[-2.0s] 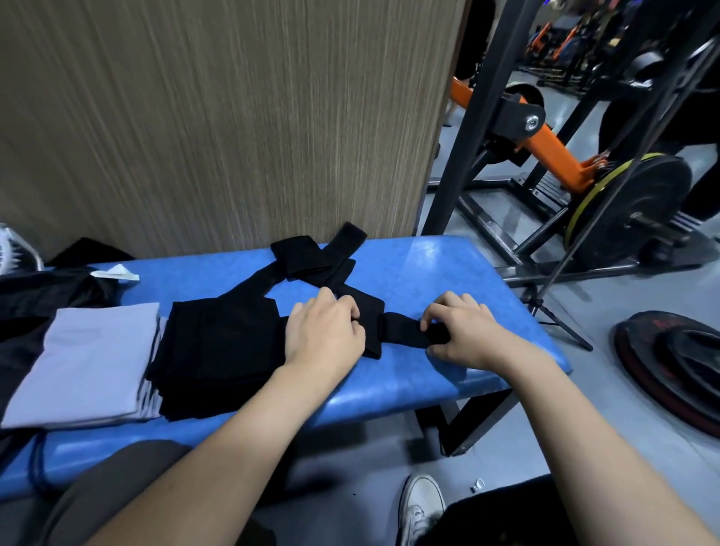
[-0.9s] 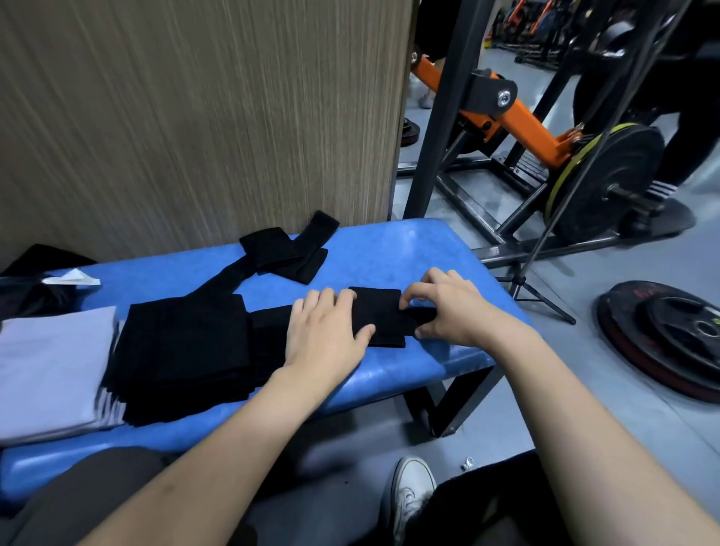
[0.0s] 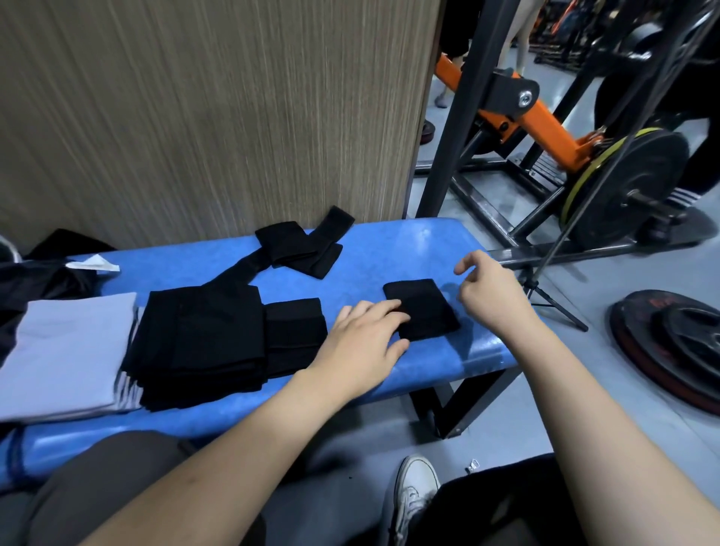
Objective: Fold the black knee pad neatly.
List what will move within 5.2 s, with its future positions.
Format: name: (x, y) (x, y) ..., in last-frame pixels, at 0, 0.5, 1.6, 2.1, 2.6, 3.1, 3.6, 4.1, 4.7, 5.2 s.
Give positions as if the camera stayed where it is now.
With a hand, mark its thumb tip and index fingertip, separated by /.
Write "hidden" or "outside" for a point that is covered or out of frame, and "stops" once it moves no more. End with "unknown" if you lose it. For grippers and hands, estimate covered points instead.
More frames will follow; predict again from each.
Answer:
black wrap pad with strap: (421, 308) (408, 311) (327, 310) (301, 325) (295, 331) (294, 324) stops
black wrap pad with strap: (282, 242) (282, 242) (282, 242) (282, 242) (282, 242) (284, 242) (290, 246) (298, 223) (386, 242) (387, 247)
left hand: (409, 334)/(410, 307) (402, 322)/(400, 305) (310, 293)/(318, 283) (292, 314)/(297, 299) (292, 313)/(294, 310) (265, 259)/(268, 252) (268, 254)/(272, 264) (270, 206)/(252, 207) (403, 259)/(384, 249) (371, 258)/(396, 263)
right hand: (473, 289)/(455, 275) (411, 323)/(415, 285) (340, 302)/(339, 279) (314, 317)/(312, 295) (300, 328)/(293, 305) (310, 260)/(313, 252) (299, 241)/(302, 251) (294, 241)/(298, 194) (354, 288)/(384, 185) (384, 294)/(390, 265)

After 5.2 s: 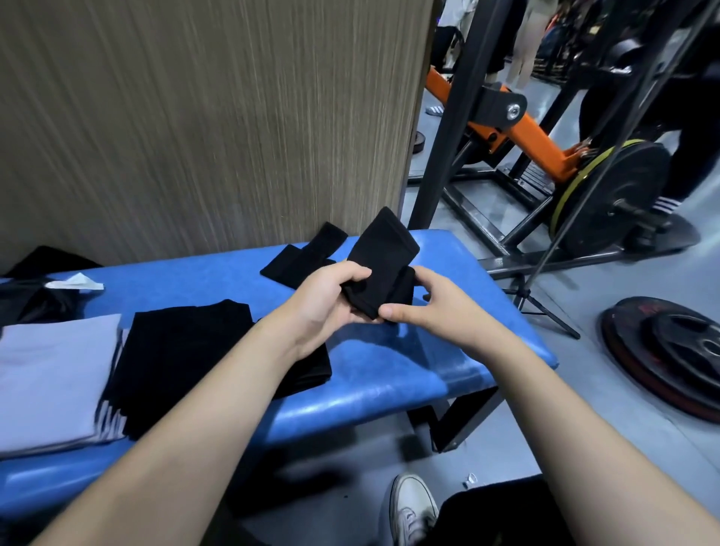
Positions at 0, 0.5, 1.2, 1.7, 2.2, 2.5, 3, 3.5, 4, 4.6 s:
black wrap pad with strap: (381, 261) (366, 259) (388, 320) (386, 321) (391, 332) (389, 311) (329, 311) (286, 338) (288, 344) (291, 336)
left hand: (365, 275)/(390, 279) (362, 269)/(366, 274) (391, 311)/(355, 295) (377, 311)/(362, 308) (379, 293)/(372, 305) (383, 299)/(370, 280) (303, 287)/(307, 285) (273, 305)/(271, 304) (288, 320)/(281, 295) (294, 279)/(290, 274)
right hand: (379, 311)/(384, 281) (418, 309)/(432, 306) (425, 342)/(435, 322) (431, 330)/(441, 321) (396, 325)/(390, 309) (422, 301)/(418, 292) (345, 300)/(344, 285) (317, 320)/(314, 312) (301, 325)/(311, 305) (312, 281)/(328, 257)

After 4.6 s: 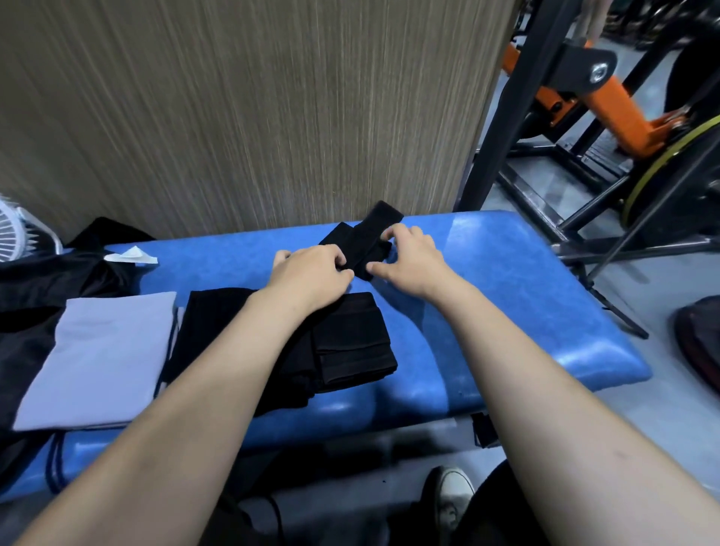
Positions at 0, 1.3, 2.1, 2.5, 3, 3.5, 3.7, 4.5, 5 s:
black wrap pad with strap: (361, 245) (489, 325) (486, 327) (496, 332) (506, 341) (495, 335) (491, 331) (504, 327) (499, 330)
left hand: (350, 262)/(344, 256) (483, 375)/(467, 321) (492, 346)/(471, 298) (488, 384)/(469, 309) (469, 339)/(471, 330) (435, 298)/(460, 305) (447, 294)/(451, 288) (482, 344)/(476, 318) (483, 293)/(467, 309)
right hand: (367, 264)/(384, 239) (505, 362)/(509, 324) (513, 360)/(499, 314) (535, 335)/(531, 313) (545, 325)/(536, 303) (523, 344)/(522, 312) (514, 342)/(507, 296) (513, 343)/(489, 301) (483, 331)/(478, 292)

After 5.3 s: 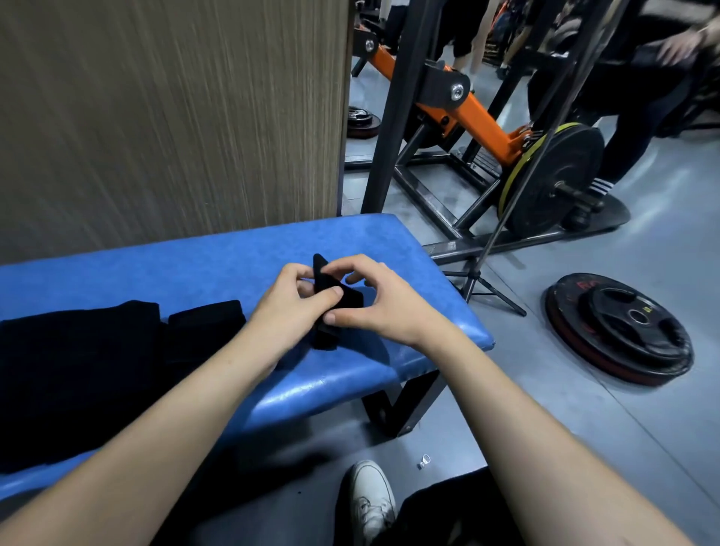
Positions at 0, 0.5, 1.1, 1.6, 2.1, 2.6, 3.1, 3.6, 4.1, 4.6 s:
black wrap pad with strap: (330, 302) (326, 296) (332, 313) (234, 278) (126, 337) (133, 365) (12, 389) (12, 389) (87, 369) (262, 325)
stack of lavender knee pads: outside outside outside outside outside outside outside outside outside (99, 358)
stack of black knee pads: (76, 379) (76, 379) (76, 379) (76, 379) (76, 379) (76, 379) (76, 379) (76, 379) (97, 377) (212, 342)
small stack of folded black wraps: hidden hidden (186, 384) (186, 384) (186, 384) (186, 384) (186, 384) (186, 384) (207, 359) (310, 333)
left hand: (344, 287)/(325, 276) (315, 288)/(309, 269) (334, 326)/(323, 295) (272, 266)/(266, 250) (188, 305)/(195, 292) (190, 330)/(192, 315) (106, 338)/(123, 311) outside outside (101, 367)/(108, 305)
right hand: (326, 317)/(324, 273) (333, 294)/(345, 272) (340, 312)/(343, 283) (294, 259)/(285, 250) (229, 298)/(223, 291) (209, 313)/(220, 299) (151, 320)/(175, 287) (45, 401)/(52, 324) (68, 414)/(70, 334) (186, 372)/(180, 304)

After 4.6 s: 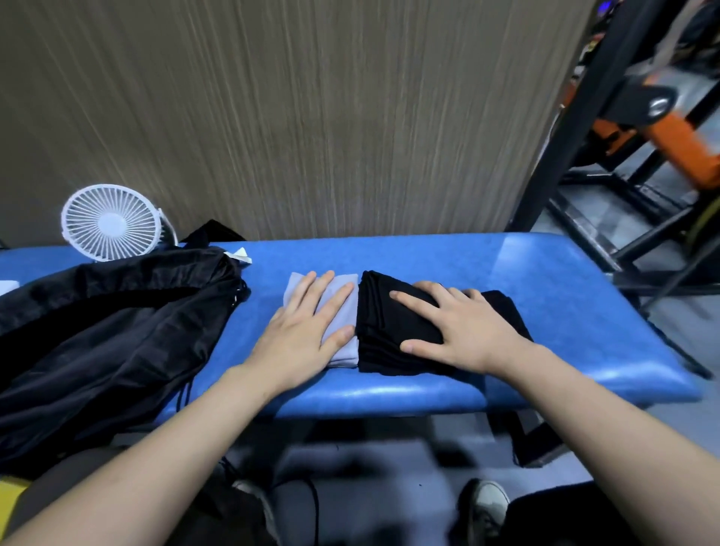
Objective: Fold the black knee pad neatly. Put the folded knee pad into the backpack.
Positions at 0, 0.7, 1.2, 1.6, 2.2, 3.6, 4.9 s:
black wrap pad with strap: (507, 315) (618, 313) (600, 317) (589, 320) stops
stack of lavender knee pads: (323, 319) (416, 308) (418, 309) (418, 309) (401, 316) (313, 305) (154, 321)
stack of black knee pads: (414, 324) (516, 321) (511, 312) stops
small stack of folded black wraps: (521, 333) (624, 329) (612, 342) (603, 351) stops
black drawstring backpack: (107, 343) (107, 343) (107, 343) (107, 343) (107, 343) (107, 343) (181, 357)
left hand: (349, 324)/(348, 280) (456, 314)/(450, 271) (451, 294)/(446, 253) (386, 288)/(357, 271) (380, 306)/(364, 292) (277, 283)/(275, 283) (126, 314)/(118, 294)
right hand: (403, 342)/(394, 289) (515, 335)/(497, 285) (524, 280)/(510, 240) (405, 356)/(402, 252) (369, 371)/(363, 268) (309, 298)/(321, 251) (173, 354)/(189, 291)

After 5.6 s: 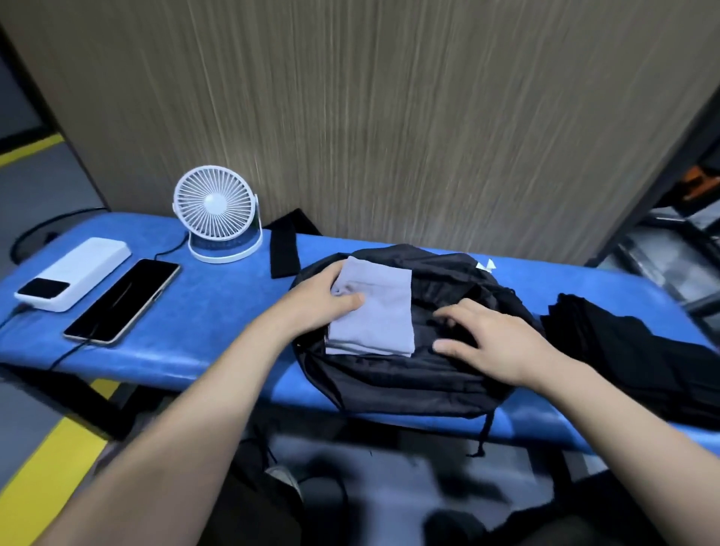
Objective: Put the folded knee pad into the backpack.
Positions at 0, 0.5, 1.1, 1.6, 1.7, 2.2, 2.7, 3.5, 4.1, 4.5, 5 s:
stack of lavender knee pads: (372, 306) (373, 309) (361, 295) (346, 298) (350, 300) (347, 294) (354, 307) (355, 294) (345, 299) (336, 298) (337, 302)
black drawstring backpack: (414, 335) (411, 329) (399, 320) (382, 324) (381, 325) (371, 325) (371, 328) (389, 324) (381, 320) stops
left hand: (364, 297)/(360, 268) (363, 305)/(356, 268) (339, 267)/(334, 226) (302, 324)/(313, 303) (301, 335)/(318, 308) (273, 335)/(312, 346) (347, 283)/(358, 293) (375, 319)/(373, 320) (377, 309)/(370, 310) (358, 307)/(350, 310) (366, 320)/(351, 323)
right hand: (434, 346)/(435, 315) (408, 322)/(418, 272) (376, 301)/(385, 253) (340, 333)/(359, 277) (336, 349)/(337, 282) (335, 327)/(334, 290) (388, 297)/(361, 287) (400, 349)/(406, 281) (386, 344)/(391, 274) (412, 340)/(412, 281) (418, 347)/(409, 293)

